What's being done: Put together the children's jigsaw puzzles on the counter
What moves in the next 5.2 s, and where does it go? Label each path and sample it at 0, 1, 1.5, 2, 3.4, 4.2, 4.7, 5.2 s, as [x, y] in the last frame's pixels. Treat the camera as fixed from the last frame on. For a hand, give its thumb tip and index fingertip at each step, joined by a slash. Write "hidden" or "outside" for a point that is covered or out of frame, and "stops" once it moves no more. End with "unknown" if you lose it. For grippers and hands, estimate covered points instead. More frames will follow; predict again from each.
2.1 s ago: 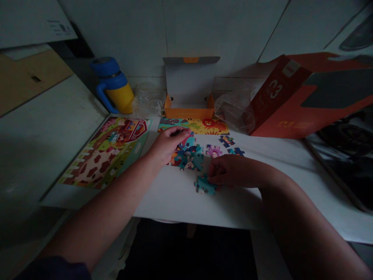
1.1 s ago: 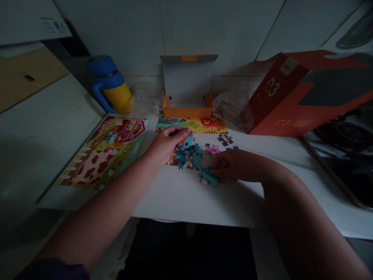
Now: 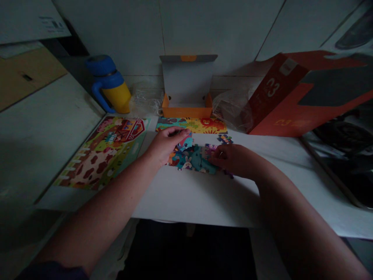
stack of puzzle pieces: [183, 143] [182, 142] [180, 140] [190, 144] [169, 131] stops
red and teal puzzle piece: [185, 140] [183, 139] [183, 136] [198, 142] [210, 141] [211, 144] [236, 130] [259, 148]
left hand: [191, 130]/[188, 132] [189, 129]/[186, 130] [188, 126]/[183, 129] [197, 135]/[195, 136] [172, 113]/[168, 120] [172, 113]/[167, 121] [172, 113]/[168, 120] [175, 114]/[170, 121]
right hand: [210, 161]/[216, 163] [202, 172]/[199, 168] [201, 170]/[198, 166] [202, 143]/[205, 148] [213, 143]/[215, 139] [216, 143]/[216, 142] [241, 129]/[240, 128] unknown

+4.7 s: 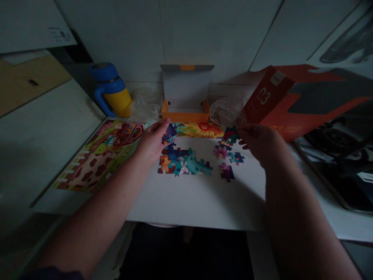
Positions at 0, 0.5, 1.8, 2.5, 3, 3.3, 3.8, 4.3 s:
stack of puzzle pieces: [168, 136] [170, 136] [191, 145] [194, 146] [193, 141] [193, 142] [191, 138] [192, 145]
red and teal puzzle piece: [231, 135] [254, 152] stops
dark blue and red puzzle piece: [170, 132] [173, 132] [202, 142] [219, 131] [253, 163] [262, 177] stops
left hand: [172, 118]/[168, 125] [174, 119]/[169, 126] [196, 150]/[196, 138] [195, 148]/[194, 139] [193, 142]/[190, 135] [194, 143]/[190, 136] [192, 140]/[188, 134] [194, 147]/[191, 140]

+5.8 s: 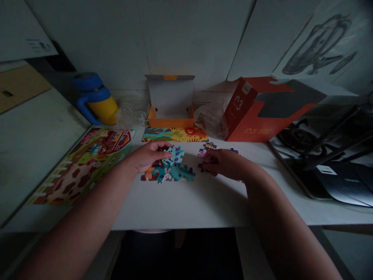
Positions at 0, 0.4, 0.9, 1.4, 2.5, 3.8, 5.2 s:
stack of puzzle pieces: [174, 155] [174, 153] [174, 153] [174, 151] [171, 145] stops
purple puzzle piece: [206, 166] [199, 175] [199, 175] [209, 164] [227, 179] stops
dark teal puzzle piece: hidden hidden hidden hidden [218, 155] [208, 157] [190, 154]
left hand: [173, 156]/[173, 148] [174, 153]/[173, 146] [174, 154]/[173, 147] [174, 152]/[173, 145] [171, 145]/[168, 140] stops
right hand: [203, 167]/[206, 167] [198, 173]/[199, 169] [197, 172]/[197, 171] [209, 158]/[213, 161] [210, 163]/[212, 154] [213, 158]/[216, 155] [191, 160]/[192, 151]

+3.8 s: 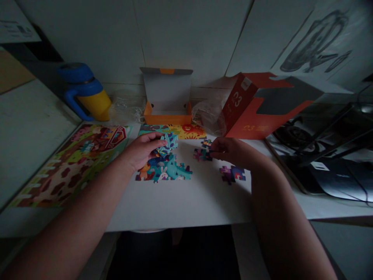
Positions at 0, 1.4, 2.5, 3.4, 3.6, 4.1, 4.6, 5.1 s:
dark teal puzzle piece: [206, 155] [188, 152] [202, 147] [189, 153] [189, 153] [189, 153] [189, 153] [188, 157]
right hand: [211, 155]/[214, 153] [188, 158]/[190, 149] [207, 147]/[207, 147] [205, 162]/[205, 154] [206, 163]/[206, 154] [204, 162]/[200, 152] [202, 162]/[196, 157] [201, 162]/[198, 154]

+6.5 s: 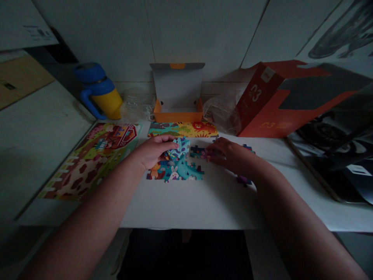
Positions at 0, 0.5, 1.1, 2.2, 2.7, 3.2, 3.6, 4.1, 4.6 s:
stack of puzzle pieces: [181, 147] [181, 149] [173, 137] stops
dark teal puzzle piece: [197, 152] [195, 150] [190, 147] [183, 147] [183, 147] [182, 147] [178, 152] stops
pink puzzle piece: [209, 154] [205, 151] [201, 149] [192, 148] [191, 148] [190, 148] [187, 152] hidden hidden
left hand: [182, 146]/[178, 142] [181, 147]/[177, 143] [175, 136]/[170, 133] stops
right hand: [208, 156]/[205, 153] [204, 152]/[199, 149] [204, 153]/[202, 144] [199, 150]/[195, 150] [186, 153]/[184, 147] [186, 151]/[185, 146] [183, 154]/[179, 151] [181, 155]/[178, 156] [185, 156]/[179, 156]

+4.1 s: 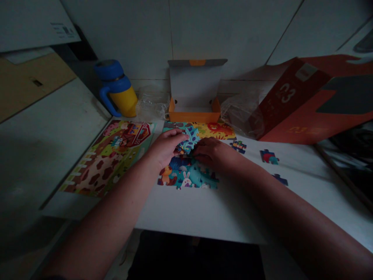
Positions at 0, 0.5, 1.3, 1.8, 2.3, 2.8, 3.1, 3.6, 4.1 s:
purple puzzle piece: [271, 187] [271, 187] [271, 187] [271, 187] [267, 185] [233, 161] [213, 158] [212, 159] [226, 162]
dark teal puzzle piece: [192, 156] [193, 155] [198, 152] stops
right hand: [197, 157]/[192, 157] [201, 158]/[194, 158] [191, 187]/[187, 185] [251, 145]/[249, 146] [266, 192]/[260, 178] [230, 161]/[226, 152] [213, 154]/[216, 156] [214, 159]/[219, 163] [224, 154]/[222, 155]

